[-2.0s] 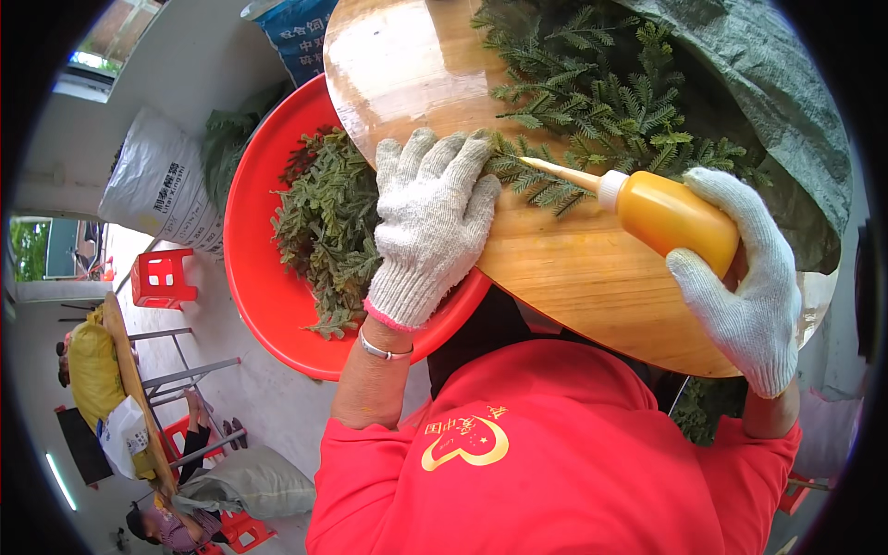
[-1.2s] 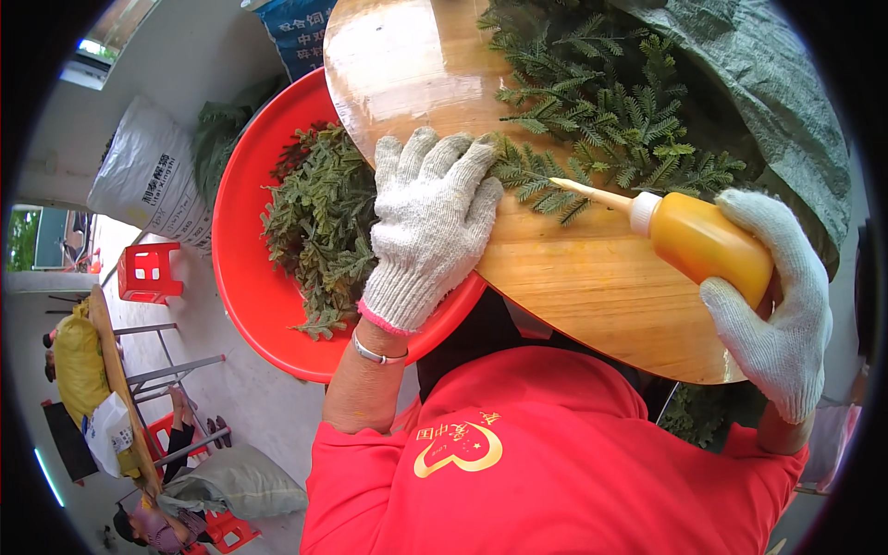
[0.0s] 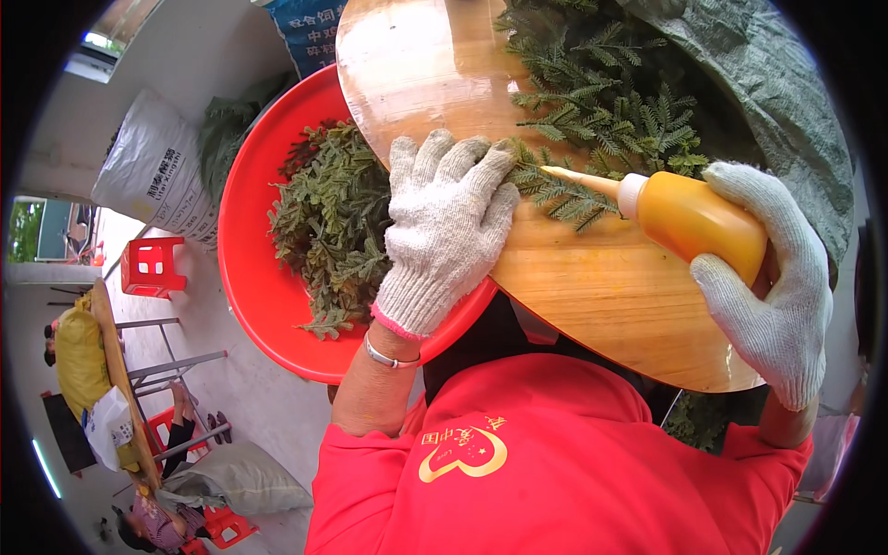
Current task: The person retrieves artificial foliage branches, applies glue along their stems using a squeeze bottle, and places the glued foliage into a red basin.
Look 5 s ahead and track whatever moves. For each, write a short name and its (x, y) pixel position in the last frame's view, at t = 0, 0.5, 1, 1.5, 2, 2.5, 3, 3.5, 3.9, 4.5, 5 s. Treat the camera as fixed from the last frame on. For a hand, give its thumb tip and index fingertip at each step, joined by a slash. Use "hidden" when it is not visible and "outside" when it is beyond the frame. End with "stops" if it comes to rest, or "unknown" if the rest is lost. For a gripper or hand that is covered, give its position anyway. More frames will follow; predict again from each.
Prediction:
yellow glue squeeze bottle: (691, 222) (710, 237) (734, 246) (757, 263) (768, 266) (769, 283) (746, 284) (746, 282) (768, 283) (756, 283) (750, 277)
green artificial fir sprig: (558, 185) (556, 186) (556, 185) (559, 185) (560, 184) (549, 183) (511, 229) hidden hidden hidden hidden
green artificial fir sprig: hidden hidden hidden hidden hidden hidden hidden hidden hidden (486, 151) (564, 165)
left hand: (506, 190)/(503, 154) (504, 189)/(502, 155) (504, 190)/(502, 155) (507, 190)/(504, 157) (505, 188)/(501, 158) (500, 190)/(485, 144) (515, 246)/(494, 210) (327, 231)/(313, 212) (550, 132)/(551, 93) (436, 174)/(438, 158) (563, 235)/(551, 200)
right hand: (719, 268)/(719, 175) (744, 285)/(737, 197) (766, 291)/(765, 205) (789, 306)/(787, 227) (794, 306)/(793, 238) (795, 320)/(789, 247) (776, 304)/(743, 247) (780, 297)/(746, 257) (802, 286)/(750, 271) (791, 291)/(744, 282) (787, 287)/(744, 266)

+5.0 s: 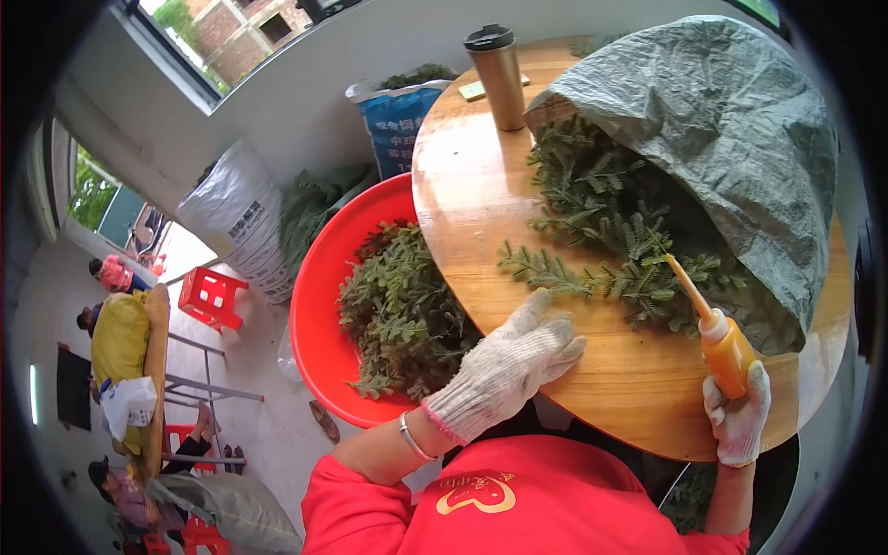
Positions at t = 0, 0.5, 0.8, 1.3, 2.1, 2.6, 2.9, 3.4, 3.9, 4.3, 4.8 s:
yellow glue squeeze bottle: (727, 354) (712, 361) (679, 341) (638, 309) (632, 294) (645, 292) (654, 302) (668, 318) (688, 339) (693, 352) (712, 371)
green artificial fir sprig: (547, 272) (547, 272) (547, 272) (535, 278) (536, 279) (538, 281) (538, 281) (538, 283) (543, 285) (545, 286) (548, 293)
left hand: (545, 326)/(549, 304) (479, 310)/(475, 274) (497, 286)/(483, 248) (500, 284)/(492, 264) (501, 280)/(496, 264) (500, 281)/(495, 265) (501, 281)/(495, 264) (502, 281)/(498, 266) (498, 278)/(491, 263) (500, 278)/(496, 264) (528, 298)/(532, 256)
right hand: (763, 354)/(724, 346) (745, 371)/(718, 339) (693, 362)/(704, 313) (646, 328)/(659, 277) (644, 316)/(652, 257) (670, 320)/(659, 255) (678, 329)/(671, 265) (692, 349)/(686, 280) (707, 371)/(707, 306) (704, 382)/(711, 325) (726, 389)/(731, 344)

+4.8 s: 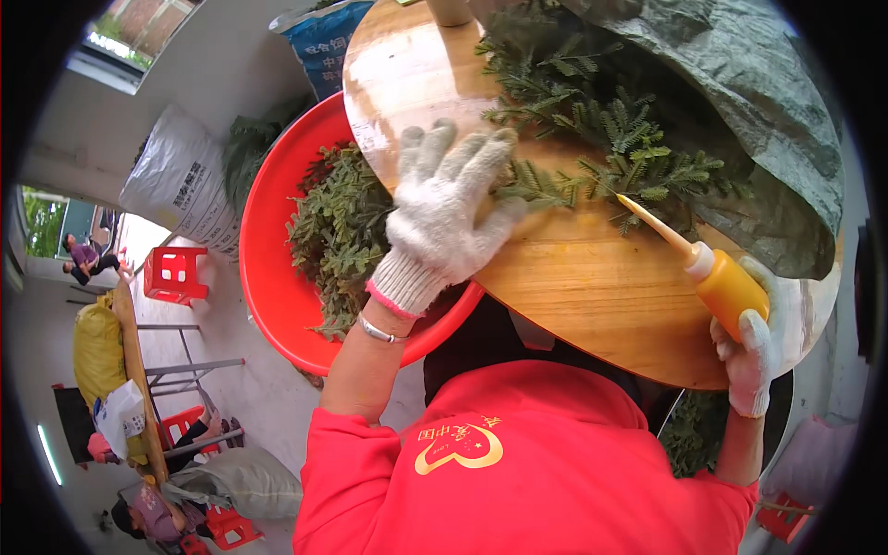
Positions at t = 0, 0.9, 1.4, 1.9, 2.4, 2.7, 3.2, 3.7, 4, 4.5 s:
yellow glue squeeze bottle: (727, 289) (734, 291) (735, 291) (736, 287) (738, 292) (727, 299) (677, 282) (674, 296) (684, 276) (659, 276)
green artificial fir sprig: hidden hidden (517, 102) (396, 107) (528, 236) (528, 222) (521, 218) (511, 217) (520, 220) (511, 215)
left hand: (505, 196)/(506, 144) (477, 101)/(482, 76) (489, 105)/(483, 95) (361, 106)/(379, 90) (503, 251)/(513, 222) (524, 254)/(515, 193) (529, 260)/(497, 177) (506, 243)/(463, 189) (499, 239)/(465, 180) (502, 240)/(447, 176)
right hand: (749, 314)/(744, 261) (765, 306)/(741, 264) (770, 305)/(741, 264) (772, 296)/(743, 259) (775, 301)/(746, 264) (760, 316)/(742, 270) (694, 306)/(694, 254) (684, 331)/(694, 266) (694, 313)/(711, 238) (666, 316)/(682, 246)

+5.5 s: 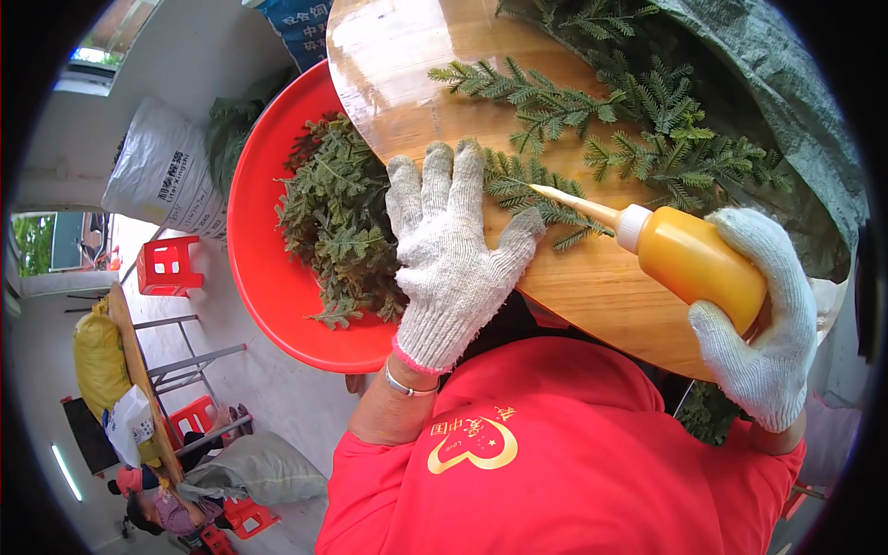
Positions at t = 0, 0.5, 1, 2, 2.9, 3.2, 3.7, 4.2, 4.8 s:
yellow glue squeeze bottle: (694, 264) (710, 271) (702, 272) (726, 301) (735, 309) (749, 300) (771, 311) (772, 324) (786, 317)
green artificial fir sprig: (534, 193) (535, 193) (531, 191) (531, 192) (527, 196) (529, 196) (540, 198) (561, 206) (473, 202)
left hand: (515, 223)/(463, 153) (524, 225)/(464, 157) (525, 224)/(462, 157) (523, 223)/(461, 157) (532, 232)/(457, 157) (532, 232)/(456, 156) (540, 230)/(458, 152) (540, 223)/(528, 121) (446, 213)/(460, 173)
right hand: (715, 314)/(726, 225) (727, 328)/(740, 235) (724, 320)/(733, 236) (751, 354)/(759, 270) (758, 365)/(773, 279) (781, 359)/(788, 266) (799, 371)/(798, 277) (791, 382)/(801, 292) (796, 363)/(797, 290)

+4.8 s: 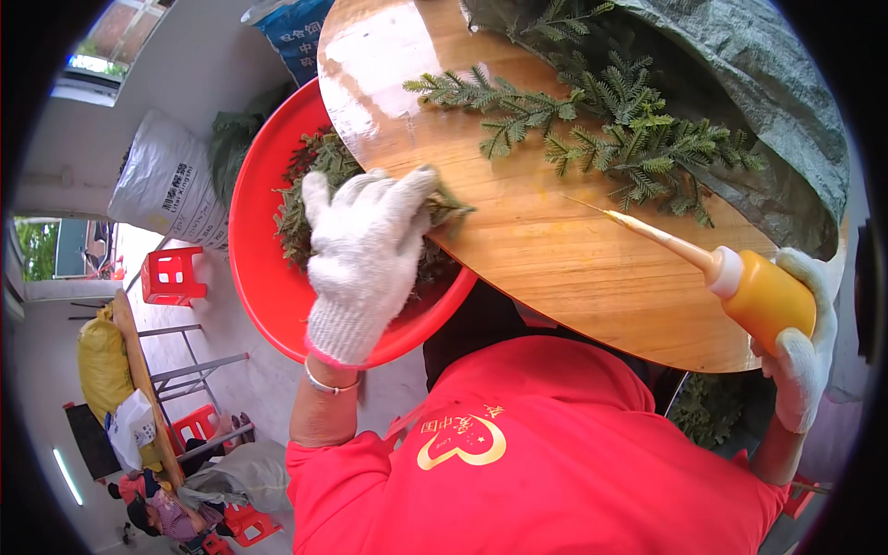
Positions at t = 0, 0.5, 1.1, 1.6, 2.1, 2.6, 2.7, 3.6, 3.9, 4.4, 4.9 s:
yellow glue squeeze bottle: (764, 296) (737, 225) (722, 234) (709, 265) (698, 276) (696, 281) (694, 281) (693, 278) (692, 277) (702, 270) (724, 276)
green artificial fir sprig: (465, 92) (465, 92) (421, 136) (539, 211) (557, 239) (554, 236) (556, 237) (547, 229) (549, 230) stops
left hand: (415, 216)/(424, 179) (413, 106)/(409, 61) (339, 180)/(342, 152) (467, 202)/(490, 154) (502, 255)/(495, 192) (501, 255)/(491, 200) (497, 258)/(489, 204) (502, 305)/(494, 231) (501, 313)/(499, 237) (501, 293)/(497, 234) (499, 273)/(499, 232)
right hand: (778, 341)/(777, 268) (776, 213)/(711, 210) (762, 214)/(699, 224) (744, 273)/(718, 226) (718, 287)/(716, 242) (714, 298)/(715, 247) (711, 298)/(714, 248) (718, 285)/(707, 245) (713, 290)/(709, 240) (720, 287)/(726, 227) (747, 316)/(745, 237)

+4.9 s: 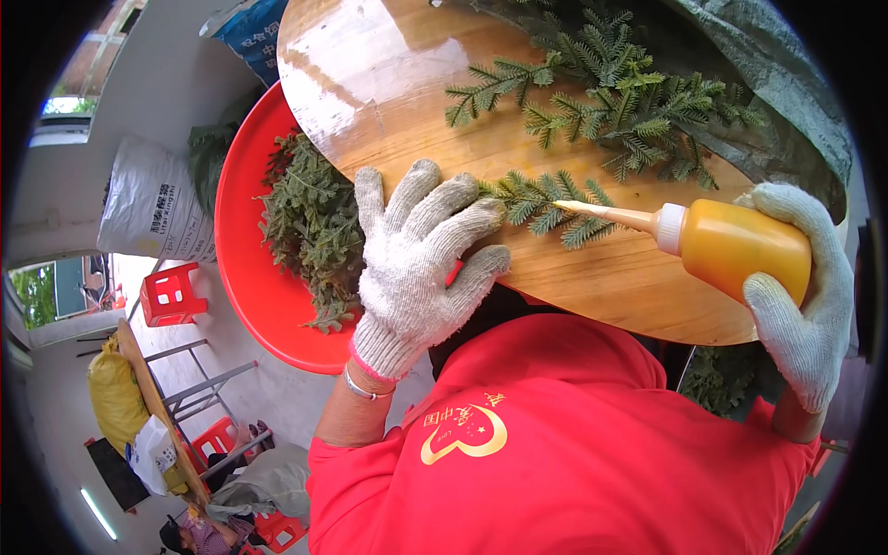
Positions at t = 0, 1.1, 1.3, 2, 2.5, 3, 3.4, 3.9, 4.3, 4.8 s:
yellow glue squeeze bottle: (737, 247) (772, 291) (773, 297) (804, 300) (763, 260) (764, 252) (770, 258) (771, 254) (770, 255) (737, 249)
green artificial fir sprig: (548, 204) (557, 207) (559, 208) (579, 202) (573, 179) (575, 173) (547, 202) hidden hidden hidden
green artificial fir sprig: (494, 89) (494, 89) (494, 89) (494, 89) (494, 89) (494, 89) (494, 89) (494, 89) (465, 116) (521, 182)
left hand: (494, 257)/(488, 214) (491, 255)/(487, 216) (490, 251)/(486, 217) (474, 222)/(489, 191) (496, 199)/(484, 182) (440, 233)/(412, 170) (503, 228)/(512, 175) (379, 178)/(334, 125) (413, 153)/(409, 98) (440, 192)/(466, 149)
right hand: (763, 290)/(756, 203) (789, 340)/(802, 253) (789, 347)/(800, 263) (822, 334)/(815, 256) (796, 271)/(767, 229) (799, 264)/(769, 222) (805, 271)/(772, 224) (802, 269)/(769, 233) (804, 281)/(767, 227) (765, 272)/(747, 210)

